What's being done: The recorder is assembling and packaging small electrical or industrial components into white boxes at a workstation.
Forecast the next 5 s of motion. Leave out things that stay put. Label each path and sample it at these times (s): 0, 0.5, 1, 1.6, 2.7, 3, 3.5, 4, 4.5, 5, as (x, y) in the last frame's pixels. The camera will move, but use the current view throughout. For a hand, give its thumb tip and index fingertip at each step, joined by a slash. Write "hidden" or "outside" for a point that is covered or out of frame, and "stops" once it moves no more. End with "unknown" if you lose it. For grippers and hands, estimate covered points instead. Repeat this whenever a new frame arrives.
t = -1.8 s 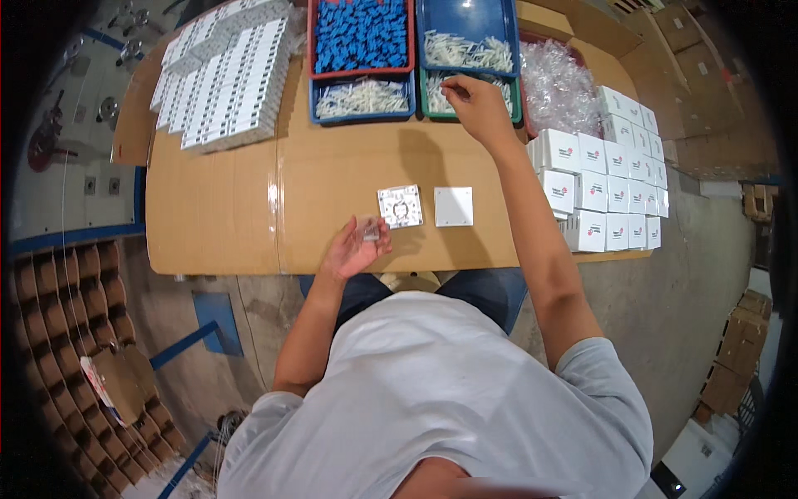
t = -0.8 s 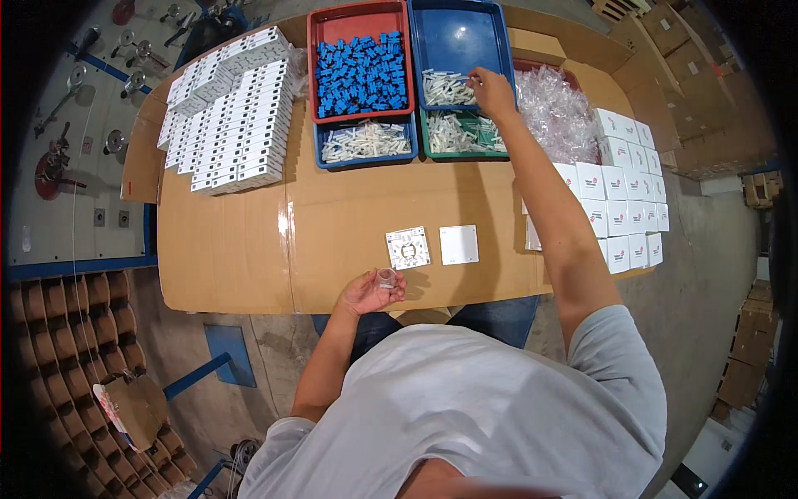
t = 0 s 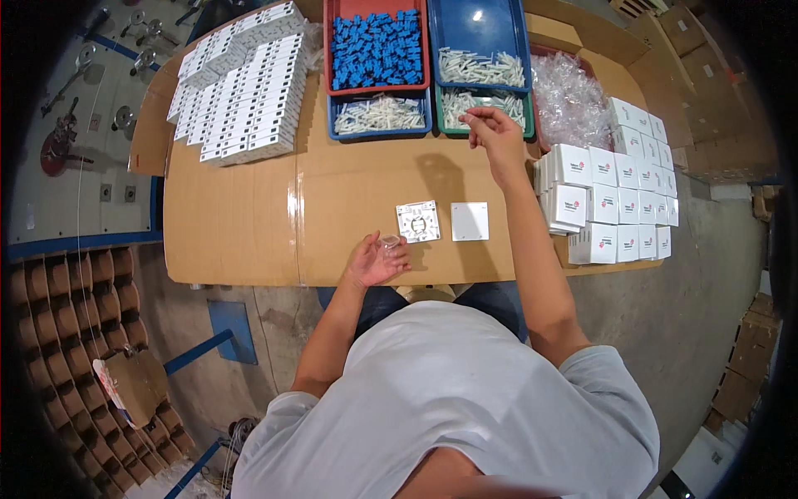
small clear plastic bag: (391, 247) (412, 221) (410, 225) (403, 228) (377, 244) (379, 243) (383, 247) stops
short white plastic piece: (464, 119) (440, 176) (420, 204) hidden hidden hidden hidden hidden hidden hidden
left hand: (374, 229)/(403, 241) (382, 199)/(434, 203) (383, 206)/(432, 210) (383, 206)/(425, 208) (358, 231)/(385, 235) (363, 230)/(390, 235) (367, 233)/(398, 238) stops
right hand: (468, 116)/(468, 114) (452, 176)/(444, 170) (433, 203)/(432, 192) (412, 213)/(412, 206) (404, 167)/(403, 161) (401, 119)/(392, 117) (397, 122)/(390, 112) (367, 120)/(357, 120) (381, 120)/(377, 114) (373, 128)/(370, 130)

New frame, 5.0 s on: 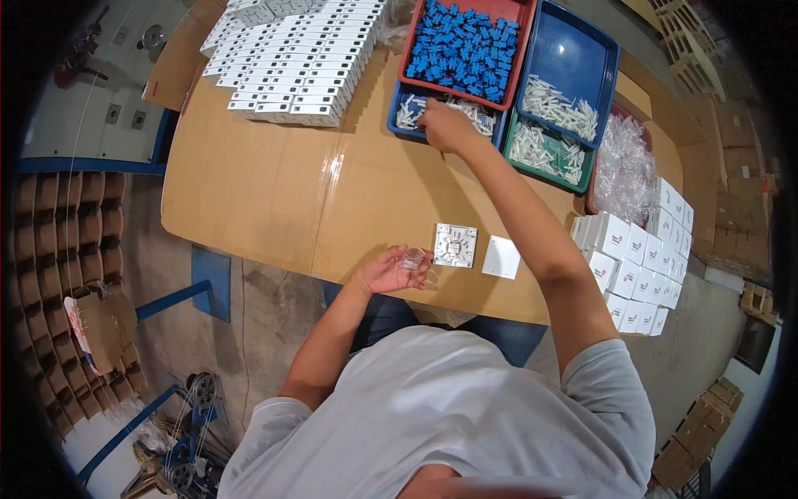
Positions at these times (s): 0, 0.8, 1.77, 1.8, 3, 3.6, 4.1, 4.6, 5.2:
small clear plastic bag: (411, 259) (412, 259) (413, 258) (411, 258) (441, 253) (451, 261) (470, 250) stops
thin translucent white sleeve: hidden hidden (439, 108) (441, 107) (466, 235) (457, 257) hidden hidden hidden
left hand: (400, 243)/(430, 257) (402, 244)/(430, 258) (402, 240)/(430, 254) (402, 239)/(430, 254) (417, 230)/(466, 233) (425, 230)/(468, 238) (459, 248)/(465, 234) (458, 247)/(462, 235) (457, 249)/(457, 235)
right hand: (431, 128)/(425, 129) (421, 126)/(425, 128) (435, 112)/(431, 109) (437, 111)/(432, 107) (489, 233)/(484, 220) (463, 250)/(462, 240) (489, 259)/(487, 249) (494, 248)/(492, 231) (488, 248)/(487, 237)

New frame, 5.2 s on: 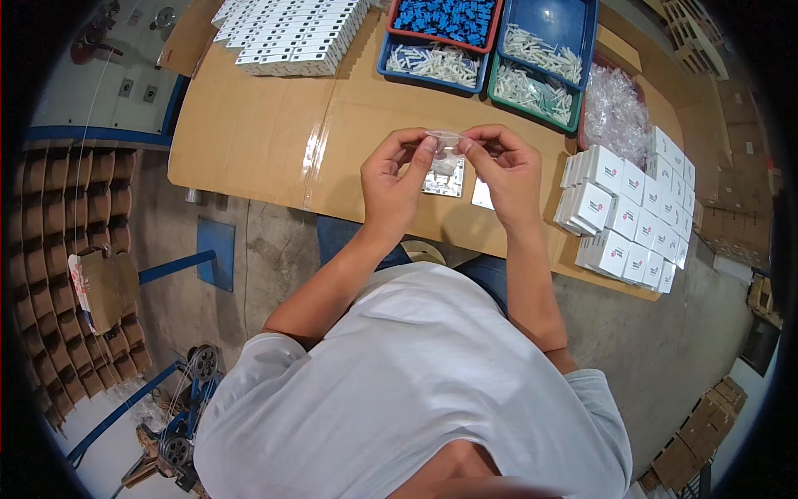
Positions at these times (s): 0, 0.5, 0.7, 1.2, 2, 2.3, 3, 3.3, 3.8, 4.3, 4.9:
small clear plastic bag: (445, 148) (445, 150) (446, 152) (446, 155) (448, 156) (445, 158) (442, 162) (446, 162) stops
right hand: (463, 145)/(461, 136) (462, 144)/(461, 136) (460, 145)/(459, 136) (460, 145)/(458, 139) (456, 147)/(455, 142) (453, 146)/(452, 141) (446, 149)/(447, 143) (450, 152)/(449, 144) (450, 155)/(451, 148) stops

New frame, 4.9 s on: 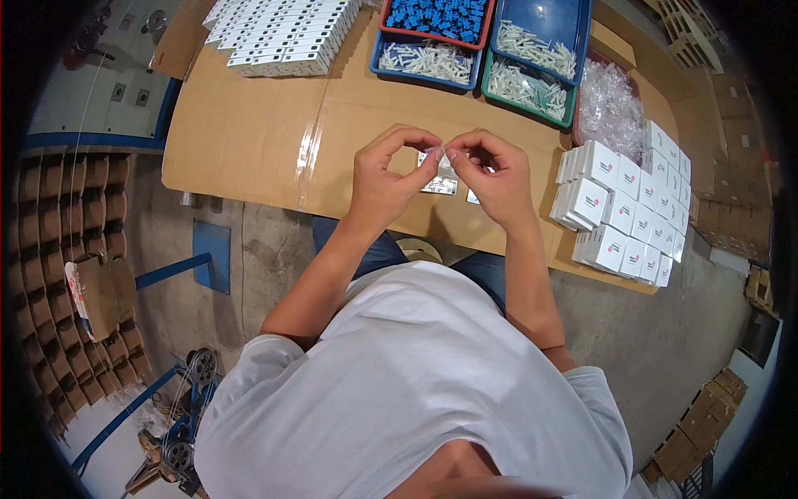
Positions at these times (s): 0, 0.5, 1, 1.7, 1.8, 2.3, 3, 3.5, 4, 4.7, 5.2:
white square socket base: (438, 176) (438, 176) (438, 176) (438, 176) (438, 176) (438, 176) (438, 176) (438, 165) stops
left hand: (436, 154)/(434, 146) (433, 152)/(432, 144) (435, 153)/(433, 146) (436, 146)/(436, 140) (433, 138)/(440, 136) (432, 167)/(441, 172) (427, 182)/(426, 171) (429, 179)/(427, 170) (430, 172)/(429, 165) (431, 177)/(433, 171) (436, 180)/(437, 171)
right hand: (449, 155)/(449, 149) (448, 153)/(449, 149) (461, 149)/(460, 146) (469, 152)/(464, 147) (475, 152)/(470, 145) (465, 176)/(462, 165) (451, 181)/(449, 176) (448, 184)/(447, 177) (449, 177)/(447, 171) (454, 174)/(452, 169) (457, 167)/(453, 161)

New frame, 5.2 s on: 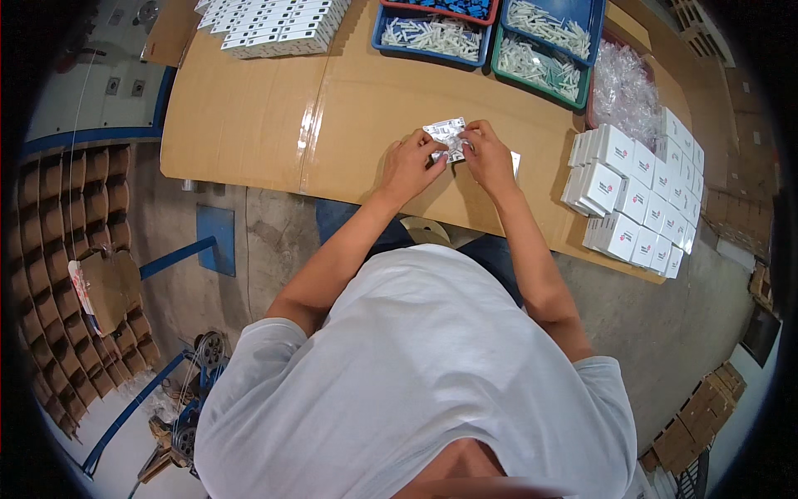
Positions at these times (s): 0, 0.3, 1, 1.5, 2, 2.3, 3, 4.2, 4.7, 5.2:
left hand: (443, 160)/(444, 151) (445, 163)/(443, 154) (434, 154)/(433, 148) (430, 155)/(430, 147) (426, 162)/(422, 137) (436, 177)/(418, 127) (437, 176)/(421, 130) stops
right hand: (465, 146)/(461, 140) (467, 149)/(466, 145) (464, 155)/(463, 151) (459, 158)/(461, 149) (470, 155)/(468, 146) (474, 163)/(474, 152) unknown

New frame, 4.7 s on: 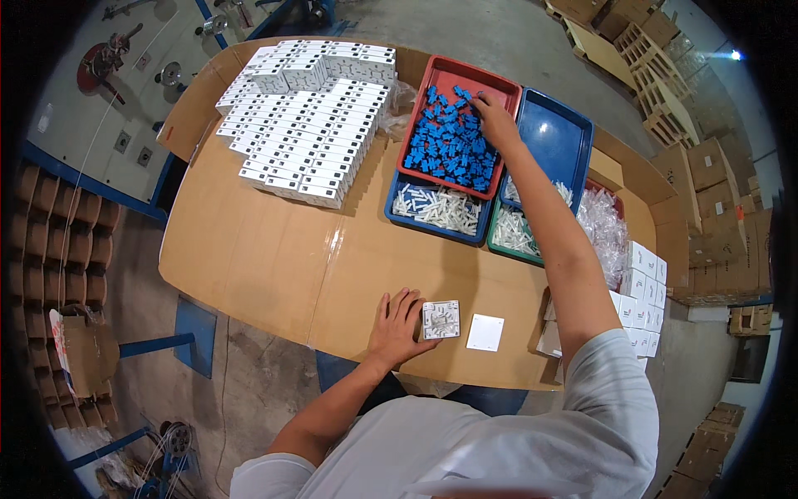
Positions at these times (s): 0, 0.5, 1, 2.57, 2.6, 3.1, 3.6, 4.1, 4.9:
blue plastic connector: hidden (482, 102) (490, 122) (571, 233) (572, 234) (559, 241) (520, 266) (479, 275) (445, 295)
right hand: (480, 113)/(470, 99) (481, 108)/(478, 93) (495, 128)/(492, 119) (570, 239)/(586, 245) (570, 241)/(586, 248) (549, 252)/(561, 240) (542, 280)/(508, 247) (493, 281)/(478, 259) (444, 304)/(444, 289)

